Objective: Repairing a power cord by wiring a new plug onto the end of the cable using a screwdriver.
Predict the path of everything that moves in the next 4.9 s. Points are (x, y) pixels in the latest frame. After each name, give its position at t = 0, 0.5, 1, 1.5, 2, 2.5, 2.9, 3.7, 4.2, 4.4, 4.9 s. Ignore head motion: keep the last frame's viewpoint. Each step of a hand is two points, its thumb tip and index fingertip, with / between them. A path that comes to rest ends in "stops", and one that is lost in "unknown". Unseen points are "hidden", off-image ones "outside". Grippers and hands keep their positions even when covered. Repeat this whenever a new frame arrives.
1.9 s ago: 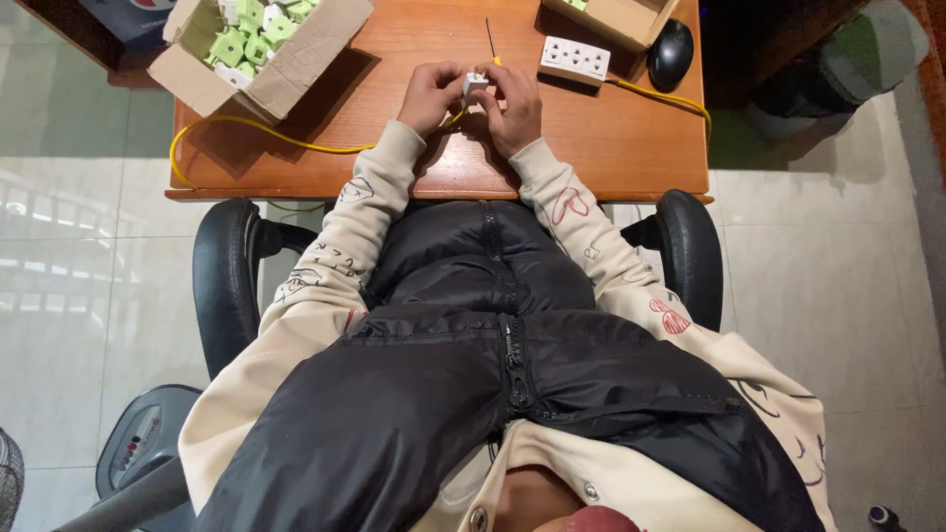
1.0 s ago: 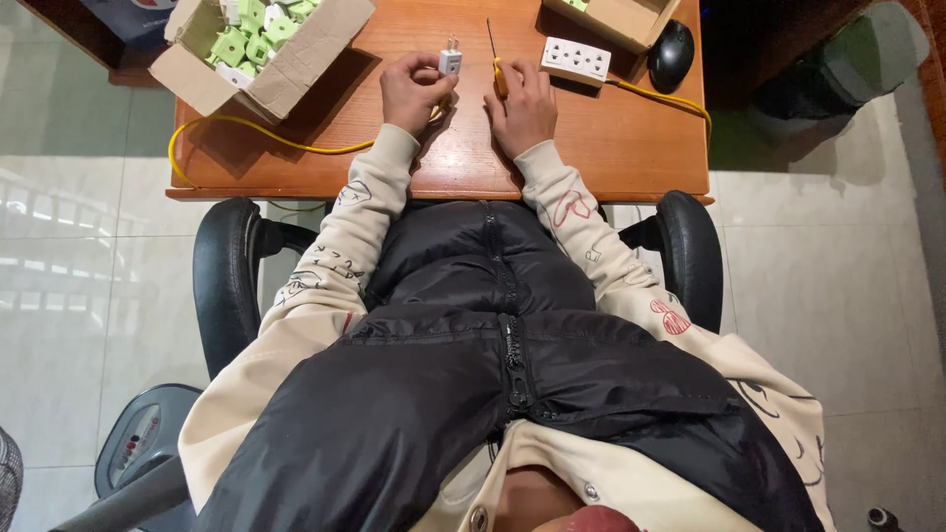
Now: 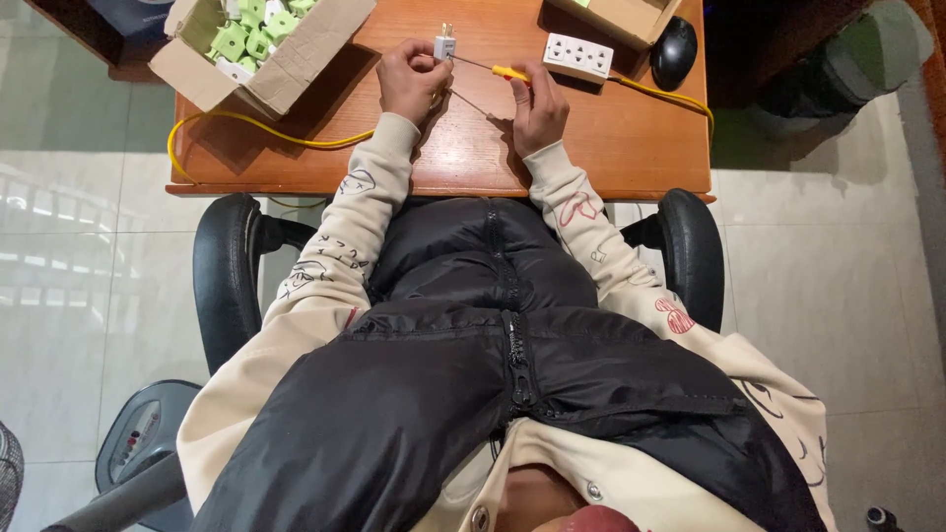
right hand: (515, 75)/(514, 65) (506, 87)/(500, 76) (508, 84)/(503, 74) (492, 90)/(511, 78) (490, 89)/(512, 85) (493, 85)/(512, 87) (493, 82)/(511, 90) (489, 92)/(505, 85) (496, 85)/(510, 84) (488, 94)/(505, 83) (490, 85)/(511, 92)

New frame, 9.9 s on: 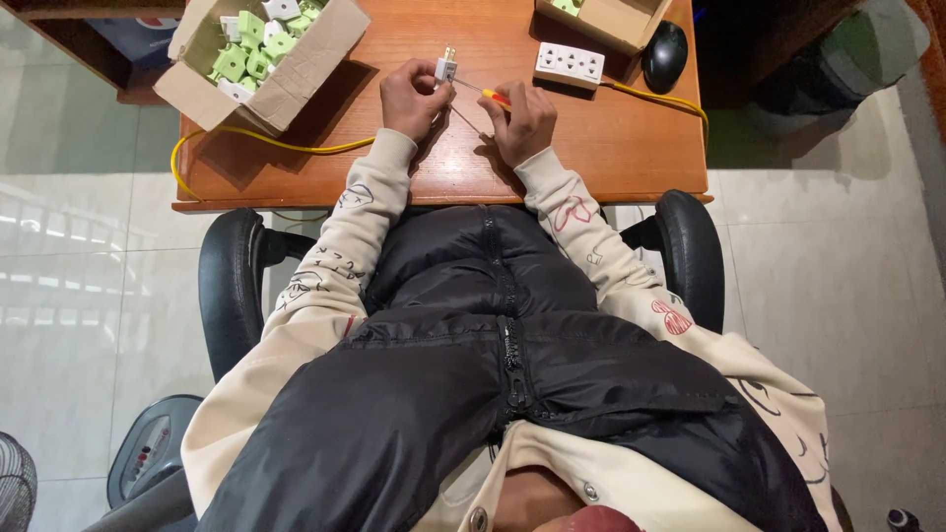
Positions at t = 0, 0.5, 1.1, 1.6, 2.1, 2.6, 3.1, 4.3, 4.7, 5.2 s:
white plug on yellow cord: (445, 69) (446, 70) (430, 60) (429, 58) (424, 61) (441, 89) hidden (449, 97) stops
yellow and red screwdriver: (489, 93) (488, 92) (468, 52) (463, 39) stops
white power strip: (569, 65) (569, 65) (569, 65) (569, 65) (555, 81) (472, 104) stops
left hand: (452, 85)/(443, 75) (451, 85)/(442, 76) (441, 71)/(429, 64) (438, 69)/(432, 55) (418, 67)/(418, 49) (452, 100)/(432, 81) (459, 108)/(445, 85) (458, 128)/(433, 94) (466, 132)/(451, 87) (464, 133)/(453, 85)
right hand: (477, 97)/(499, 96) (479, 94)/(500, 94) (457, 71)/(460, 62) (466, 61)/(468, 34) (555, 98)/(592, 59) (477, 125)/(494, 87) (479, 125)/(495, 86) (480, 125)/(498, 86) (471, 129)/(499, 90) (482, 127)/(505, 97)

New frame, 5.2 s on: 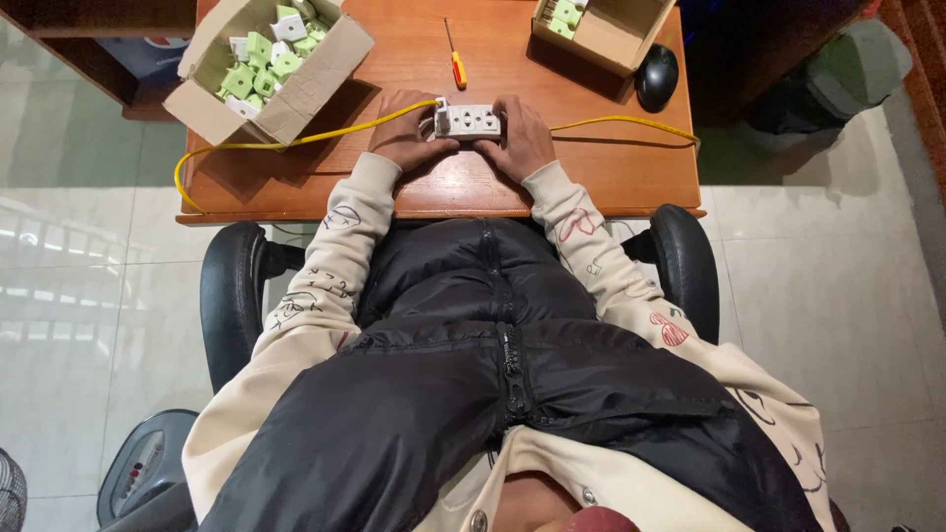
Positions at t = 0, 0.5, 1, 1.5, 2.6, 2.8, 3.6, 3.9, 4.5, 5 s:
right hand: (474, 141)/(496, 112) (478, 144)/(500, 89) (476, 144)/(493, 94) (478, 143)/(495, 94) (472, 146)/(493, 93) (480, 116)/(499, 90) (640, 509)/(670, 524) (631, 503)/outside (545, 368)/(547, 366) (477, 121)/(485, 86)

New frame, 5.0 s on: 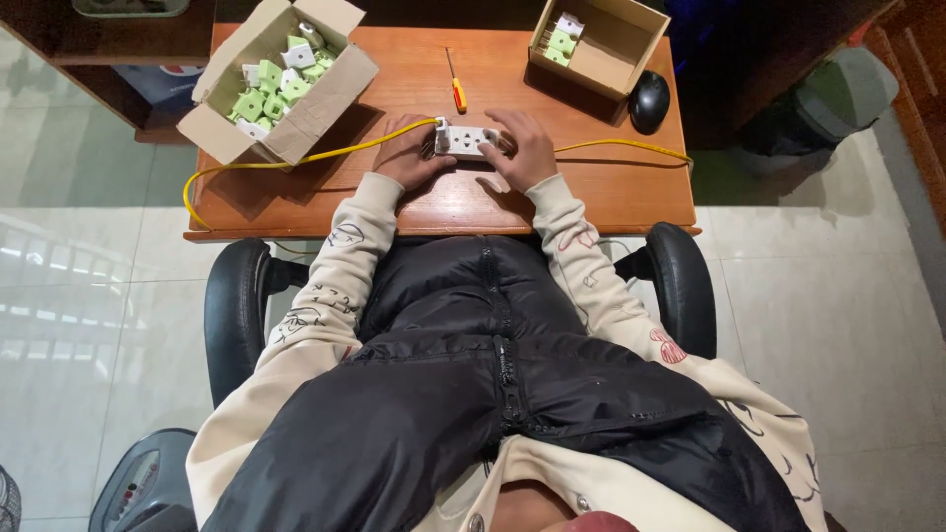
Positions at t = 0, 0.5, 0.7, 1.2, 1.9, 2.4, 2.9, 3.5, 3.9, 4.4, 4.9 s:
right hand: (476, 144)/(484, 111) (476, 166)/(477, 123) stops

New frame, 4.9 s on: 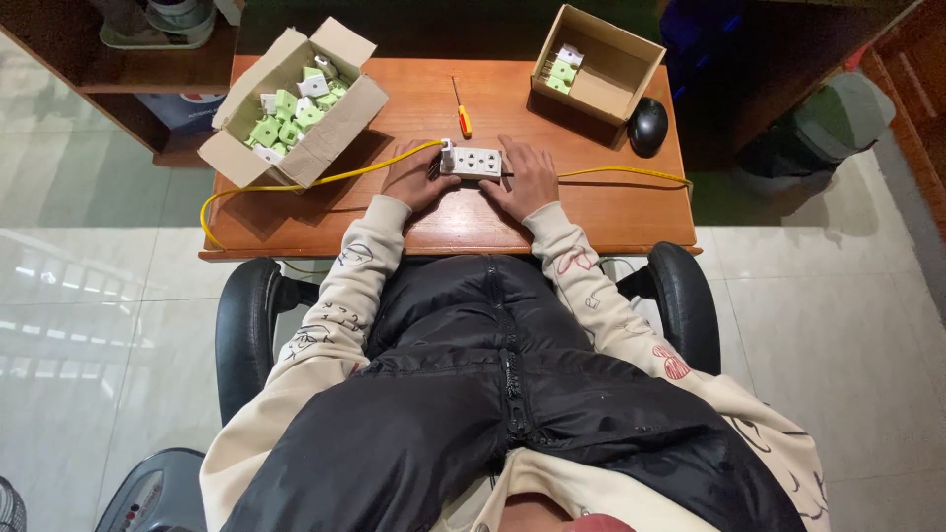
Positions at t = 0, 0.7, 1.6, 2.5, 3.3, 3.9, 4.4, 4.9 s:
white plug on yellow cord: (446, 154) (446, 154) (448, 152) (469, 150) stops
left hand: (461, 182)/(454, 145) (460, 181)/(453, 145) (459, 168)/(451, 145) (480, 163)/(474, 145) (473, 181)/(468, 143) (464, 184)/(460, 147) stops

